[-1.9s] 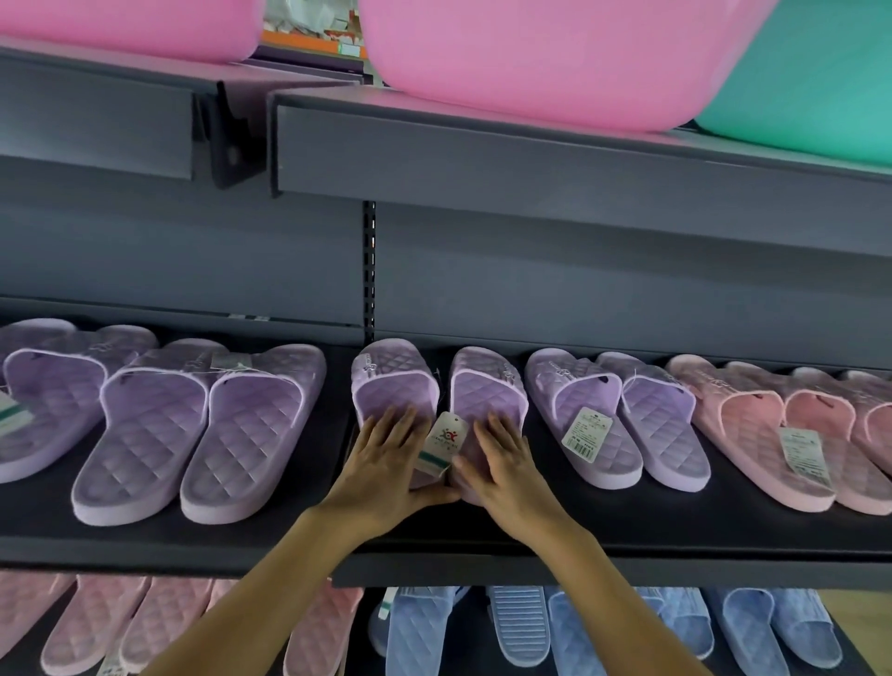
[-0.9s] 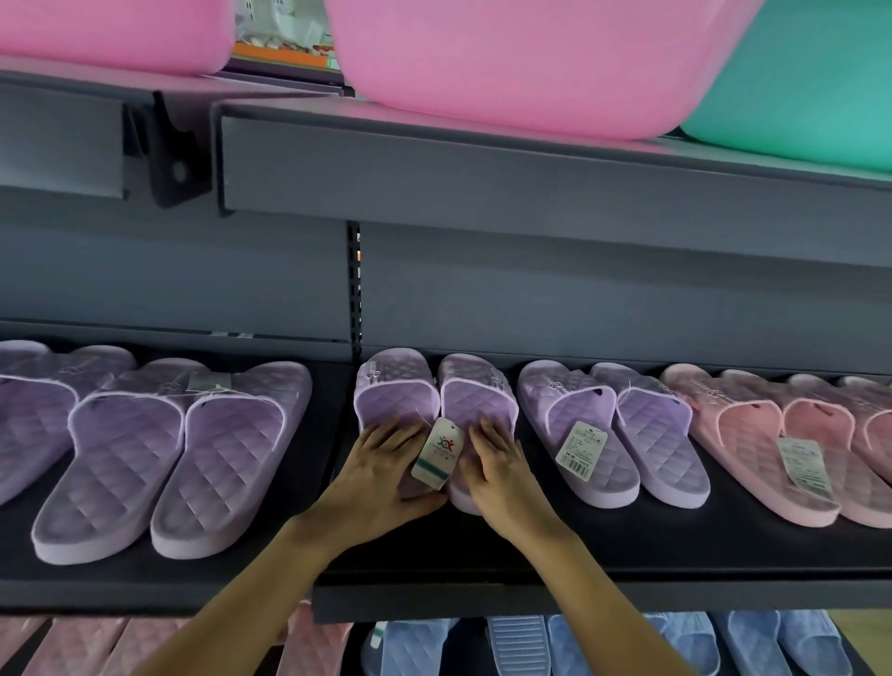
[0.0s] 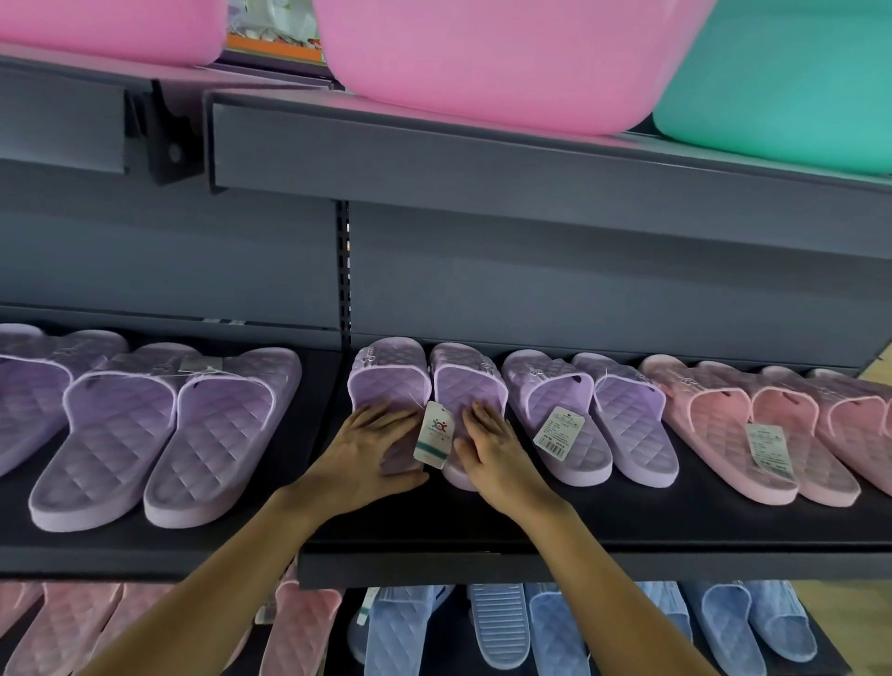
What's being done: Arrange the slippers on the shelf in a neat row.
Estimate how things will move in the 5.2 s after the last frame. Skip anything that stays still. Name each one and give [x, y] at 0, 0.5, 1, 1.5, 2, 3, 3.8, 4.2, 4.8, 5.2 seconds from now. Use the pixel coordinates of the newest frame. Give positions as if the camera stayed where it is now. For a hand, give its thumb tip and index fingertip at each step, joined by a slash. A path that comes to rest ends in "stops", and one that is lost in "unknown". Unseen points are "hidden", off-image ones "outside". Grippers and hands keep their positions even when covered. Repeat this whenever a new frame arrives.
purple quilted slipper: [109, 438] [109, 438] [109, 438] [109, 438] [108, 435] [115, 436] [152, 435] [74, 375] [45, 396] [11, 408]
purple quilted slipper: [223, 436] [223, 436] [223, 436] [223, 436] [241, 435] [283, 387] [287, 382] [310, 421] [297, 430] [306, 368]
left hand: [429, 470]/[420, 411] [442, 477]/[427, 412] [328, 478]/[321, 408] [134, 444]/[160, 383] [102, 430]/[130, 364] [149, 387]/[180, 387] [115, 388]/[126, 393] [89, 354]/[153, 309] [122, 388]/[160, 327] [103, 349]/[135, 319]
right hand: [456, 435]/[465, 398] [452, 436]/[461, 401] [396, 450]/[407, 387] [209, 427]/[241, 360] [232, 416]/[290, 374] [278, 345]/[288, 318] [283, 336]/[290, 315] [304, 371]/[314, 354] [295, 401]/[306, 387] [320, 371]/[341, 320]

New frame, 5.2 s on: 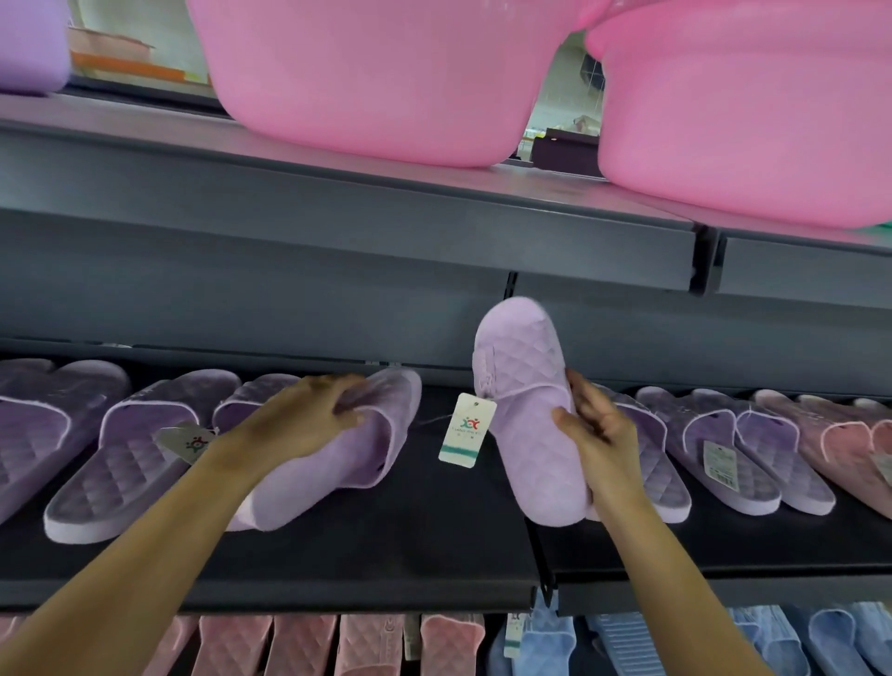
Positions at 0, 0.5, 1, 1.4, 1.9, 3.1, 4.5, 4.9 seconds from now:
purple quilted slipper: [332, 453] [324, 480] [370, 507] [415, 541] [414, 540] [414, 540] [411, 476] [458, 438]
purple quilted slipper: [531, 411] [528, 401] [507, 366] [493, 354] [480, 363] [447, 349] [405, 387] [366, 393]
left hand: [370, 397]/[378, 368] [361, 421]/[382, 410] [373, 455]/[412, 444] [419, 446]/[445, 463] [454, 384]/[428, 377] [442, 332]/[447, 326] [426, 356]/[424, 345] [382, 344]/[358, 363]
right hand: [551, 414]/[564, 369] [545, 411]/[559, 366] [538, 367]/[531, 331] [517, 344]/[517, 313] [498, 349]/[498, 327] [468, 397]/[471, 368] [466, 460]/[467, 442] [491, 381]/[483, 364]

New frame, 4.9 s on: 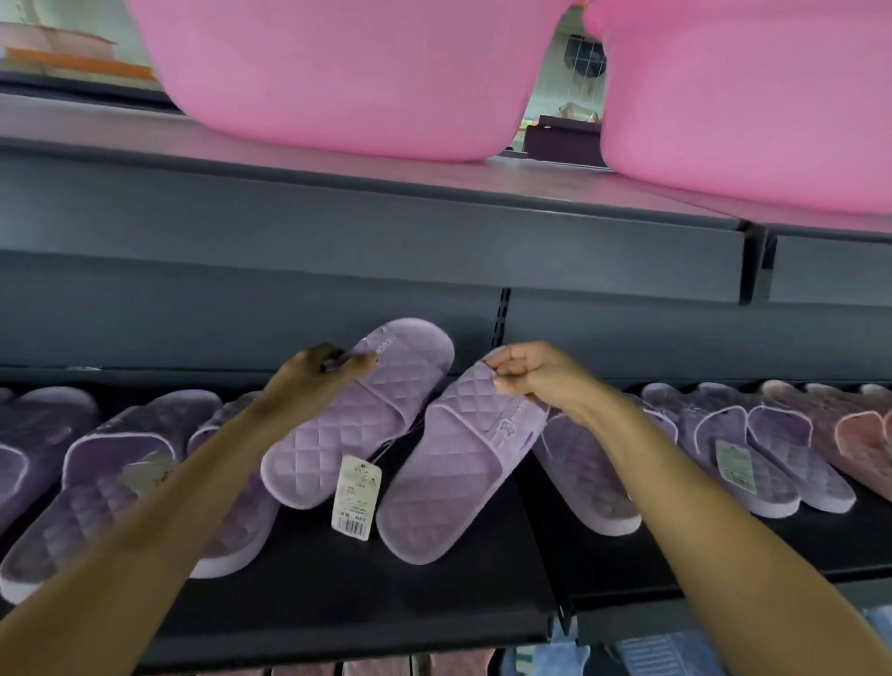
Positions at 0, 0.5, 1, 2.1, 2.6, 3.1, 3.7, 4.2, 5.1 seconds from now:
purple quilted slipper: [463, 457] [476, 504] [477, 499] [476, 498] [473, 498] [460, 463] stops
purple quilted slipper: [360, 411] [359, 501] [361, 507] [380, 498] [378, 497] [381, 465] stops
purple quilted slipper: [234, 488] [234, 488] [234, 488] [234, 488] [234, 488] [234, 488] [234, 488] [234, 488] [87, 490]
left hand: [375, 359]/[350, 377] [325, 455]/[335, 437] [366, 438]/[347, 408] [387, 475]/[378, 415] [387, 463]/[340, 414] [346, 453]/[342, 399] [353, 452]/[344, 398] [258, 473]/[259, 430] [132, 478]/[135, 408]
right hand: [494, 390]/[484, 371] [467, 417]/[439, 418] [462, 428]/[454, 409] [467, 490]/[468, 490] [476, 469]/[509, 428] [483, 441]/[496, 406] [475, 445]/[496, 400] [417, 461]/[421, 413] [170, 488]/[221, 451]

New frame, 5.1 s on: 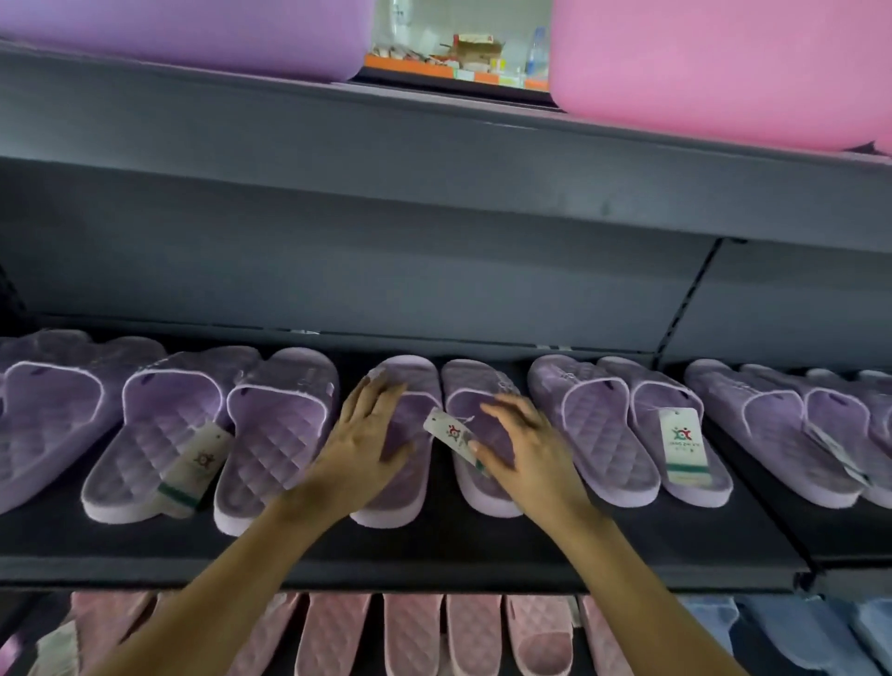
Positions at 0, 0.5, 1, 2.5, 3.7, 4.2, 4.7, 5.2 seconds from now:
purple quilted slipper: [484, 435] [485, 434] [487, 417] stops
purple quilted slipper: [394, 439] [396, 435] [413, 417] stops
purple quilted slipper: [275, 439] [275, 439] [275, 439] [275, 439] [269, 437] [262, 437] [280, 425] [293, 413]
purple quilted slipper: [164, 435] [164, 435] [164, 435] [164, 435] [161, 431] [170, 428] [202, 418] [207, 413]
left hand: [418, 430]/[405, 369] [426, 445]/[386, 372] [438, 414]/[396, 354] [213, 435]/[213, 387] [153, 404]/[154, 410] [188, 440]/[184, 409] [221, 430]/[214, 397] [232, 427]/[231, 395]
right hand: [468, 439]/[480, 411] [480, 454]/[519, 394] [477, 423]/[530, 373] [350, 435]/[371, 365] [238, 454]/[254, 415] [203, 466]/[279, 413] [237, 449]/[302, 401] [264, 430]/[302, 389]

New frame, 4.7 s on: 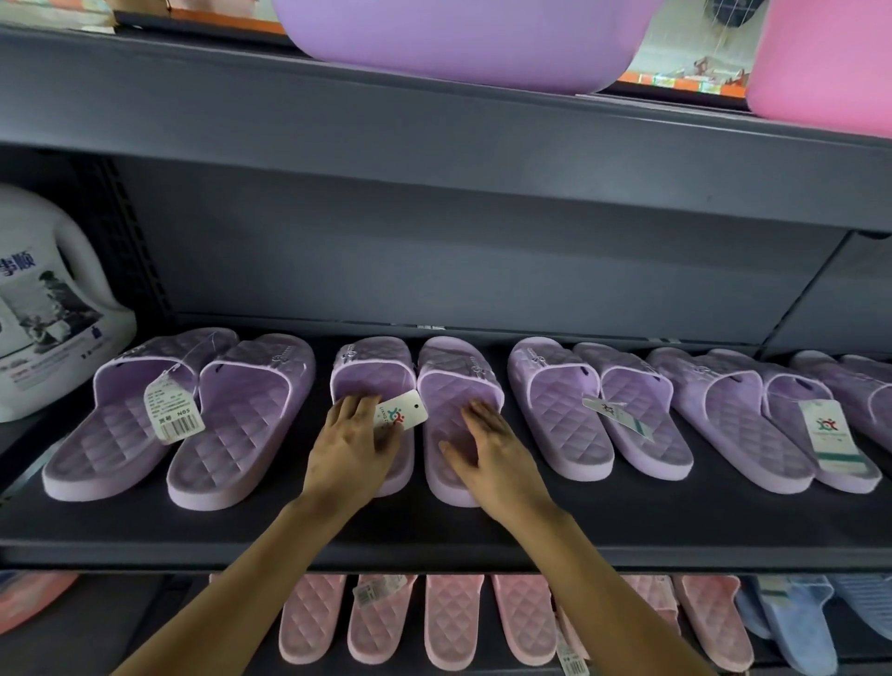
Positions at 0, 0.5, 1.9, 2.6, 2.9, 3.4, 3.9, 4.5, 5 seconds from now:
purple quilted slipper: [241, 420] [241, 420] [241, 420] [247, 419] [252, 420] [251, 419] [264, 403] [258, 401] [254, 401]
purple quilted slipper: [132, 415] [132, 415] [132, 415] [130, 412] [137, 412] [149, 412] [172, 399] [169, 397] [169, 389]
left hand: [398, 423]/[380, 392] [405, 421]/[393, 390] [264, 443]/[256, 403] [176, 423]/[189, 373] [159, 422]/[186, 394] [168, 420]/[168, 340] [183, 398]/[186, 333] [169, 395]/[184, 336] [143, 486]/[175, 430]
right hand: [444, 442]/[461, 396] [439, 424]/[458, 383] [377, 428]/[380, 376] [221, 420]/[267, 342] [221, 422]/[274, 348] [224, 415]/[279, 345] [241, 397]/[292, 330] [237, 403]/[289, 333] [251, 494]/[284, 420]

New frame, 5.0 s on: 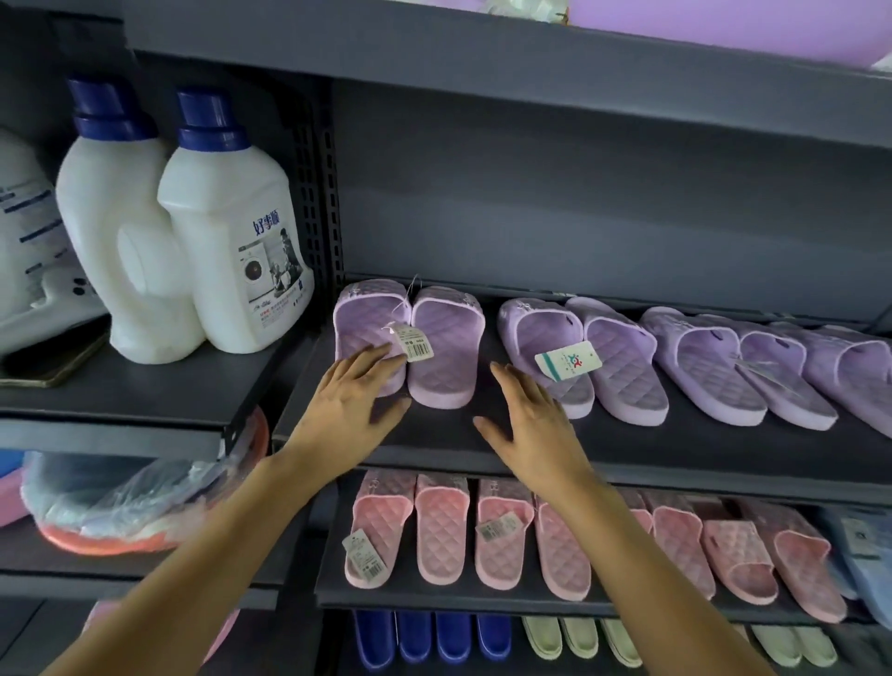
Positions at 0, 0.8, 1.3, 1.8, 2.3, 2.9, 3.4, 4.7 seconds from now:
pink quilted slipper: [378, 528] [378, 528] [378, 528] [381, 522] [387, 522] [385, 521] [387, 499] [389, 499]
pink quilted slipper: [442, 527] [442, 527] [442, 527] [440, 520] [438, 525] [439, 524] [437, 506] [440, 503]
left hand: [407, 400]/[402, 363] [425, 589]/[419, 528] [393, 543]/[389, 496] [402, 506]/[396, 498] [402, 496]/[389, 470] [403, 559]/[395, 527] [410, 519]/[400, 503] [513, 545]/[503, 525]
right hand: [475, 416]/[494, 358] [529, 573]/[515, 521] [466, 543]/[470, 497] [419, 495]/[433, 463] [428, 487]/[438, 470] [424, 547]/[457, 495] [419, 526]/[457, 480] [552, 558]/[563, 521]

